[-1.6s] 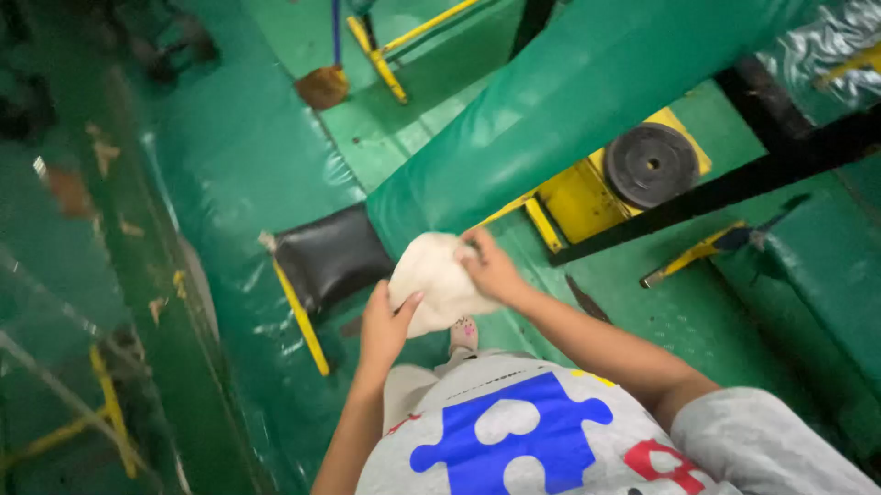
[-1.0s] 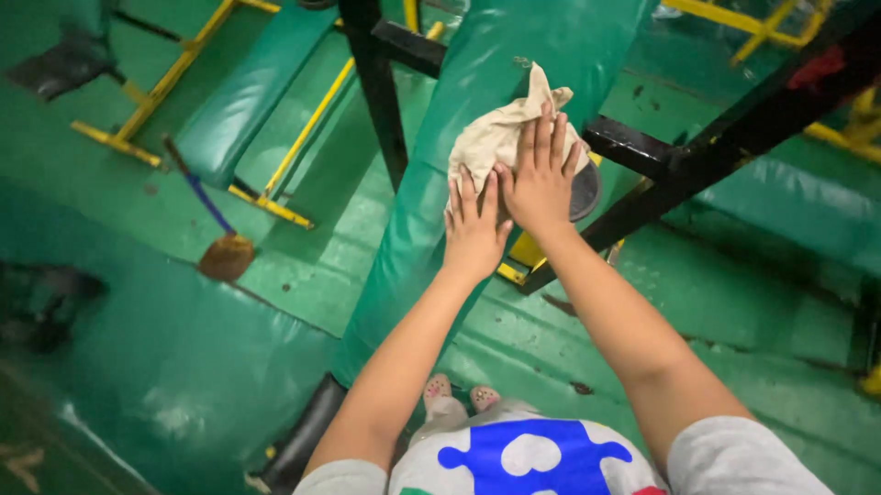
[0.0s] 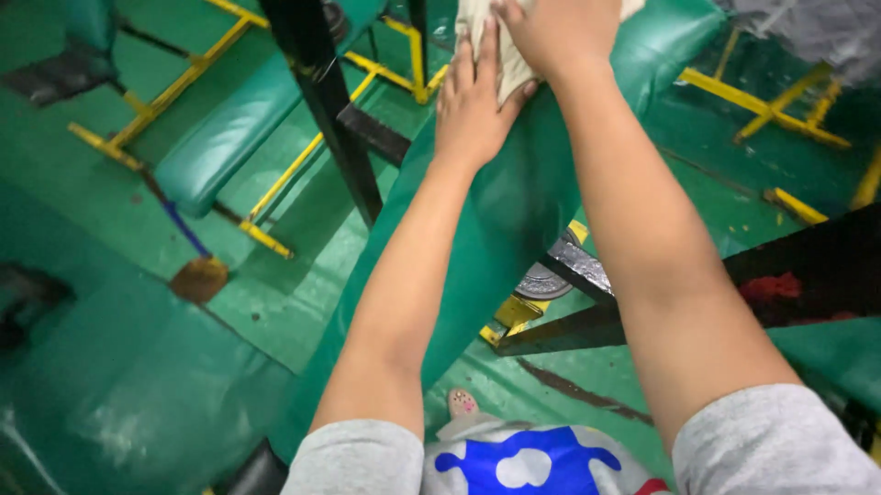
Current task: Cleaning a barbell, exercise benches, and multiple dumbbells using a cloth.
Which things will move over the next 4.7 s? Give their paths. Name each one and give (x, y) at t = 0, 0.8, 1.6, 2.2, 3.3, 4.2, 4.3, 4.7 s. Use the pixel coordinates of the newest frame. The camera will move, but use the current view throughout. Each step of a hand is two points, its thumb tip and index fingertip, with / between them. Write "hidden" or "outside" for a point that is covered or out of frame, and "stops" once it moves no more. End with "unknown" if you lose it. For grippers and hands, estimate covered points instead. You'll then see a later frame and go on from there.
cream cleaning cloth: (507, 41) (423, 296) (295, 421) (278, 471) (588, 414) (772, 211) (747, 232) (654, 294)
left hand: (533, 89)/(487, 21) (434, 373)/(423, 338) (366, 449)/(312, 445) (342, 486)/(303, 476) (596, 468)/(554, 413) (802, 238)/(753, 200) (763, 265)/(711, 234) (675, 325)/(641, 304)

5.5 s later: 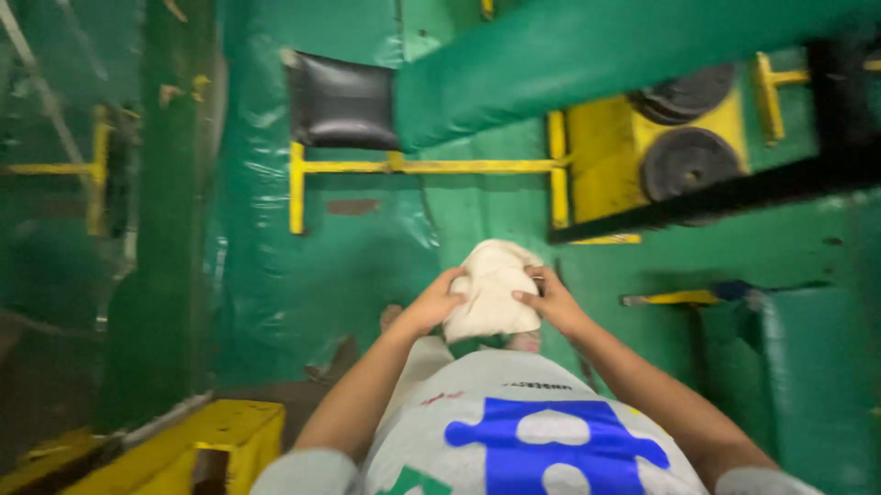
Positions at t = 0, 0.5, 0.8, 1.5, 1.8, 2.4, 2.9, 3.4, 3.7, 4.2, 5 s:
cream cleaning cloth: (491, 292) (284, 238) (249, 168) outside outside outside outside outside outside outside outside
left hand: (467, 296)/(467, 267) (268, 254)/(269, 229) (228, 186)/(228, 162) outside outside outside outside outside outside outside outside
right hand: (516, 289)/(525, 270) (308, 243)/(294, 209) (281, 185)/(255, 160) outside outside outside outside outside outside outside outside

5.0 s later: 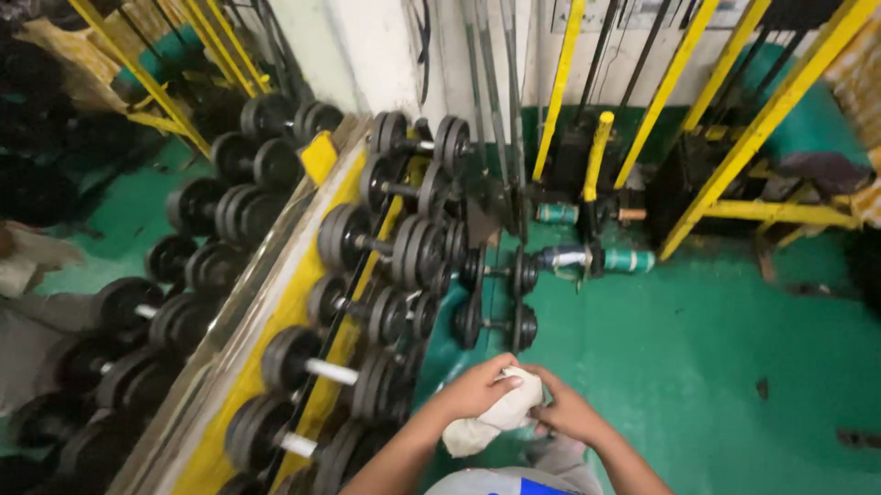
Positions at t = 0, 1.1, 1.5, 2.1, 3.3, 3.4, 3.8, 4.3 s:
cream cleaning cloth: (504, 408) (573, 228) (535, 202) (496, 137) (452, 122) stops
left hand: (520, 381)/(519, 372) (549, 213)/(550, 218) (504, 184)/(493, 176) (453, 156)/(432, 134) stops
right hand: (533, 413)/(527, 370) (575, 202)/(568, 203) (546, 180)/(530, 193) (494, 135)/(500, 117) (449, 123)/(458, 119) (448, 120)/(453, 111) (448, 134)/(444, 108) (451, 128)/(454, 111)

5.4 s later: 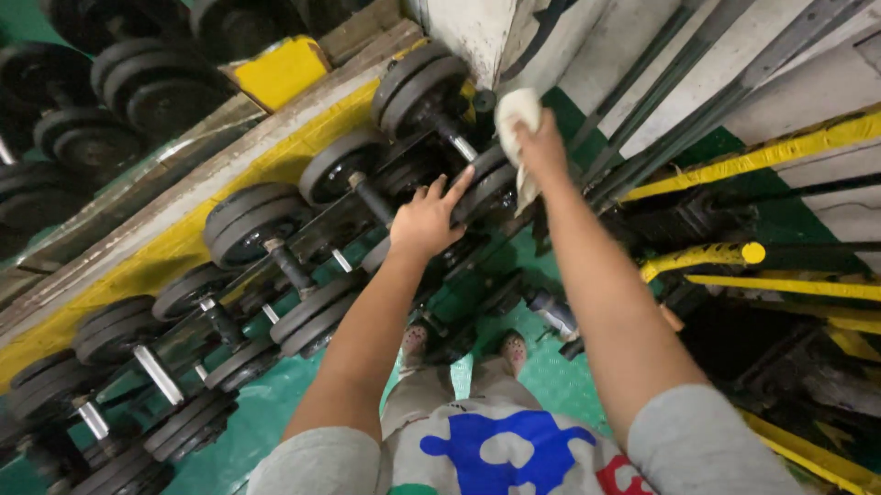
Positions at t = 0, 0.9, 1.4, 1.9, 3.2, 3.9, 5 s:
cream cleaning cloth: (519, 127) (513, 155) (519, 151) (517, 133) (483, 162) (490, 159) (419, 268)
left hand: (461, 235)/(470, 167) (459, 229)/(470, 166) (457, 234)/(472, 165) (456, 233)/(471, 165) (460, 230)/(463, 176) (461, 231)/(469, 164) (407, 274)/(409, 247)
right hand: (514, 125)/(533, 115) (505, 156)/(541, 137) (510, 145)/(538, 136) (512, 125)/(533, 122) (479, 175)/(496, 136) (482, 180)/(509, 139) (413, 254)/(431, 206)

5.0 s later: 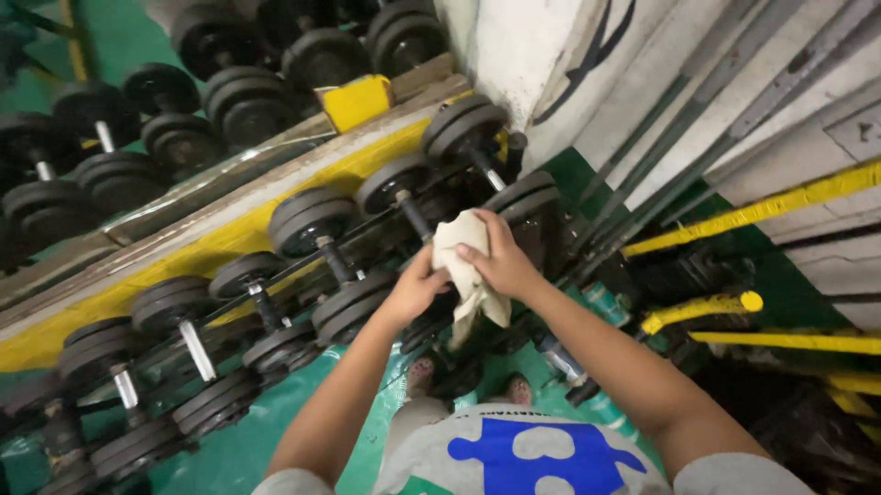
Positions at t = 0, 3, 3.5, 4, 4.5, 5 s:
cream cleaning cloth: (465, 261) (423, 253) (423, 253) (423, 253) (391, 226) hidden

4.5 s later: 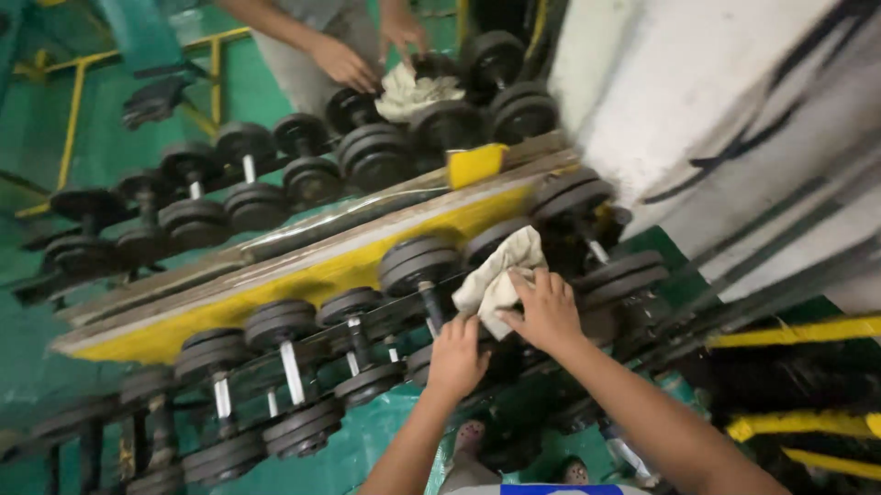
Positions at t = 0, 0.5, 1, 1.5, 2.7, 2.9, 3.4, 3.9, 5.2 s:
cream cleaning cloth: (498, 278) hidden hidden hidden (444, 352) stops
left hand: (486, 355)/(473, 316) (476, 330)/(459, 306) (457, 356)/(437, 333) outside outside outside outside (464, 430)/(453, 417) (449, 375)/(446, 367)
right hand: (501, 314)/(512, 272) (502, 297)/(507, 282) (511, 319)/(511, 308) outside outside outside outside (487, 469)/(491, 451) (488, 431)/(504, 413)

